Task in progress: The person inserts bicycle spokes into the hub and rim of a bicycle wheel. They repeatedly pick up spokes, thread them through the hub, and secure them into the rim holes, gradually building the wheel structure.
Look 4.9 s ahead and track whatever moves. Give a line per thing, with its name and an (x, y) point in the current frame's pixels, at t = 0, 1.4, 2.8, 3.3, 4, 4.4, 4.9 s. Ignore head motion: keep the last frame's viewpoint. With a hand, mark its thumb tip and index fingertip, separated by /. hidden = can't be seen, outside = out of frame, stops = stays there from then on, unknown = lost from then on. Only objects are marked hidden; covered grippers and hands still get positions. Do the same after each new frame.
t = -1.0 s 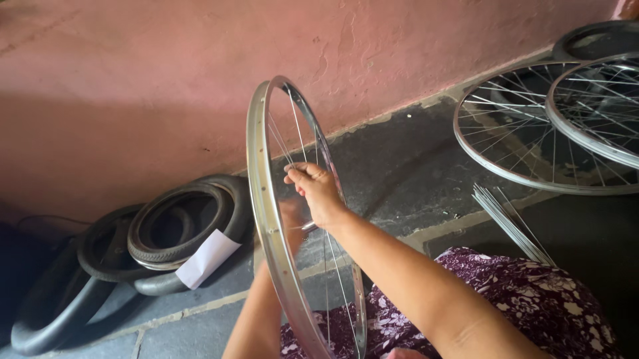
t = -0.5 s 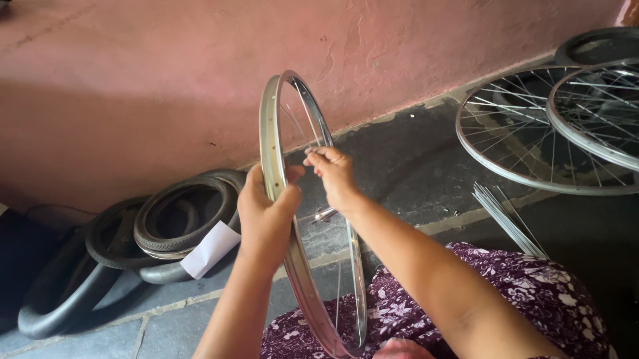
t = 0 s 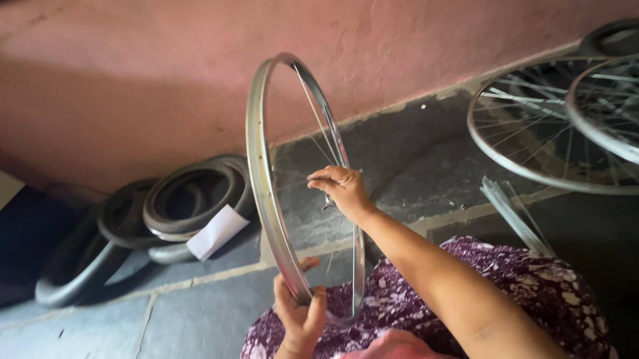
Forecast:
partly laced bicycle wheel: (305, 191) (305, 172) (289, 174) (290, 173) (283, 175) (285, 175) (291, 180)
single metal spoke: hidden (300, 195) (305, 209) (308, 208) (316, 205) (321, 202) (322, 201)
left hand: (318, 285)/(300, 259) (256, 220)/(266, 191) (234, 249)/(244, 224) (240, 250)/(251, 224) (252, 248)/(261, 217) (261, 245)/(269, 217) (265, 243)/(272, 214)
right hand: (313, 183)/(310, 179) (389, 224)/(383, 218) (367, 211)/(366, 200) (370, 214)/(362, 204) (367, 218)/(355, 204) (368, 219)/(352, 199) (372, 213)/(360, 196)

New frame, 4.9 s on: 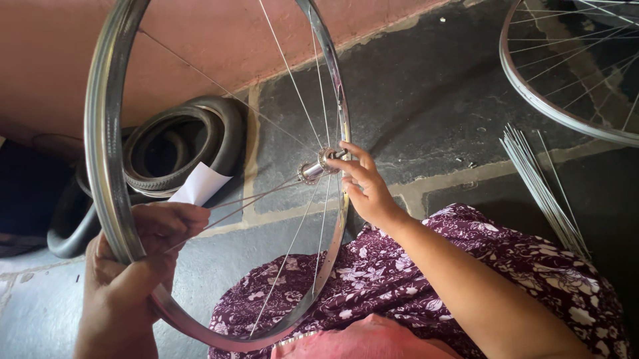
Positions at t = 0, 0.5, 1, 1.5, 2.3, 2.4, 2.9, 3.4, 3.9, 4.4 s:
partly laced bicycle wheel: (222, 162) (225, 160) (235, 159) (232, 160) (243, 163) (240, 169) (251, 172) (233, 172) (228, 175) (220, 168)
single metal spoke: (252, 196) (256, 201) (275, 183) (280, 184) (278, 171) (289, 169) (348, 164) (412, 157) (419, 96) (350, 167)
left hand: (160, 268)/(177, 224) (166, 262)/(185, 213) (180, 242)/(203, 198) (180, 247)/(203, 203) (184, 194)/(193, 129) (173, 159)/(187, 104) (200, 88)/(169, 15) (144, 99)/(126, 52) (140, 106)/(129, 63) (113, 126)/(113, 74)
right hand: (347, 183)/(329, 164) (346, 166)/(339, 159) (362, 157)/(356, 150) (349, 171)/(341, 162) (342, 175)/(337, 166) (339, 173)/(334, 168) (343, 167)/(344, 160) (352, 167)/(349, 164) (378, 164)/(370, 172) (365, 157)/(365, 153)

